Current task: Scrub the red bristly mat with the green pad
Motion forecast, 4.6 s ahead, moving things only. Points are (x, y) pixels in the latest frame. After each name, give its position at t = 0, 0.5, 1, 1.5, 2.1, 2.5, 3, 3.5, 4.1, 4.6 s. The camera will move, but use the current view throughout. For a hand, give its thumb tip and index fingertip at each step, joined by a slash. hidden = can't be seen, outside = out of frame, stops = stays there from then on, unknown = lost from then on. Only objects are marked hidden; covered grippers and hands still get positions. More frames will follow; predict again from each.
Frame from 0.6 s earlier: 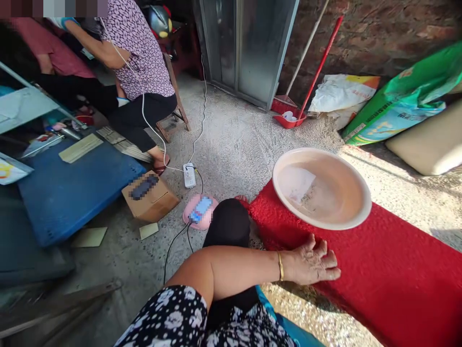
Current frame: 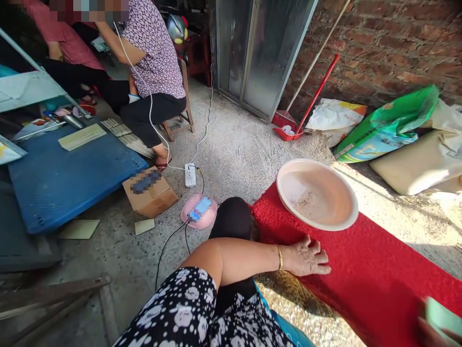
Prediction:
light green scrub brush: hidden (345, 254) outside (327, 259) (302, 241) (434, 345) (334, 282) outside outside (351, 274)
left hand: (315, 264)/(329, 269) (319, 266)/(320, 263) (317, 257)/(313, 257) (292, 236)/(287, 236) (280, 216)/(278, 219) (299, 234)/(297, 232) (290, 251)/(316, 241) (289, 249)/(315, 240) (290, 250)/(315, 242) (304, 282)/(300, 276)

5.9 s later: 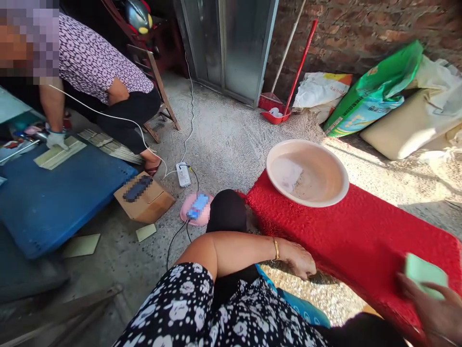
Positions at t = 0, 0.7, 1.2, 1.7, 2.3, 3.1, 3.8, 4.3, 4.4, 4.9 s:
light green scrub brush: hidden hidden (368, 237) outside (432, 258) (385, 212) (346, 178) outside (447, 242) (376, 223)
left hand: (305, 282)/(300, 277) (314, 252)/(333, 240) (309, 250)/(329, 235) stops

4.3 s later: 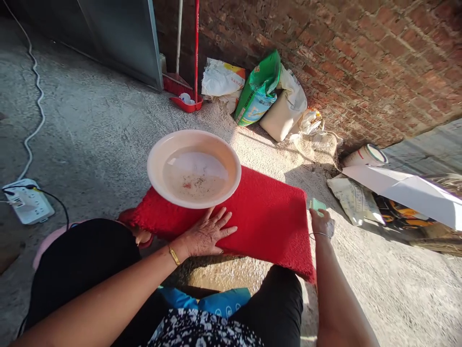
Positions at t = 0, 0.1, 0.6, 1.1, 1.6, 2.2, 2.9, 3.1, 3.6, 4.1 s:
light green scrub brush: (318, 206) (300, 201) (266, 202) (273, 212) (308, 233) (249, 217) (240, 225) (281, 234) (261, 229) (311, 252)
right hand: (308, 208)/(316, 209) (293, 206)/(299, 205) (261, 210)/(267, 206) (267, 220)/(273, 217) (299, 236)/(306, 236) (247, 229)/(252, 222) (240, 237)/(244, 228) (275, 243)/(280, 237) (256, 240)/(261, 234) (301, 253)/(309, 251)

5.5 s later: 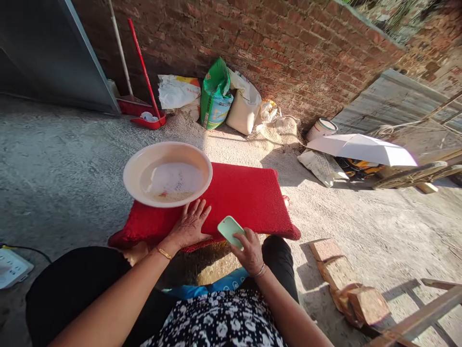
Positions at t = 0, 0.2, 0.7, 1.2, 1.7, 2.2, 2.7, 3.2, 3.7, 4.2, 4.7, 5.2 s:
light green scrub brush: (231, 231) (282, 233) (236, 209) (276, 204) (237, 199) (264, 196) (242, 189) (273, 189) (255, 177) (233, 163) (267, 175) (216, 184)
right hand: (233, 244)/(235, 236) (277, 241)/(282, 237) (233, 219)/(238, 213) (271, 210)/(277, 207) (233, 206)/(240, 202) (260, 203)/(267, 200) (238, 196)/(245, 194) (269, 196)/(275, 193) (250, 182)/(256, 180) (233, 171)/(237, 167) (263, 180)/(269, 180) (211, 189)/(215, 188)

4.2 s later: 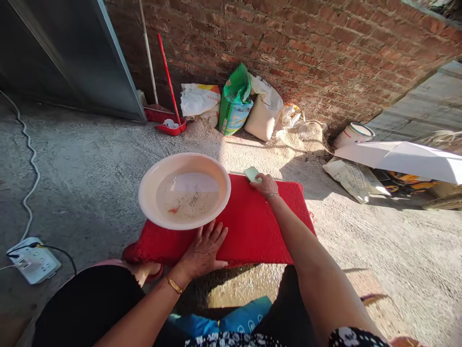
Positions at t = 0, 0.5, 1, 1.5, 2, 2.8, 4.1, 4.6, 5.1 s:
light green scrub brush: (253, 174) (292, 191) (233, 199) (235, 197) (235, 201) (233, 218) (219, 244) (238, 240) (247, 226)
left hand: (228, 264)/(227, 230) (227, 263)/(227, 229) (228, 266)/(229, 230) (216, 263)/(223, 239) (201, 255)/(205, 246) (195, 243)/(197, 238) (193, 240)/(196, 237) (180, 246)/(184, 249) (179, 242)/(183, 245)
right hand: (252, 184)/(256, 179) (287, 196)/(294, 197) (228, 204)/(231, 203) (221, 210)/(231, 198) (228, 213)/(234, 204) (225, 219)/(234, 227) (215, 257)/(226, 255) (235, 255)/(244, 252) (240, 236)/(249, 237)

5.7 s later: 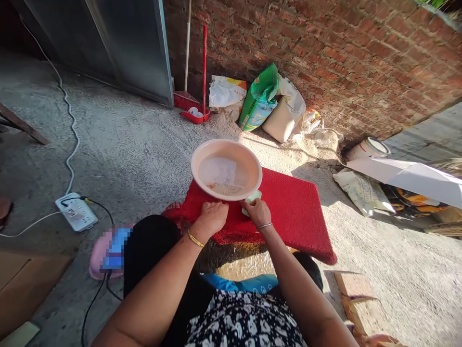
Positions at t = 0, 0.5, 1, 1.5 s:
light green scrub brush: (252, 200) (323, 230) (242, 223) (343, 247)
left hand: (223, 212)/(223, 214) (226, 213)/(225, 213) (226, 208)/(225, 208) (233, 210)/(232, 210)
right hand: (242, 203)/(251, 210) (309, 228)/(317, 236) (239, 238)/(246, 233) (327, 248)/(334, 253)

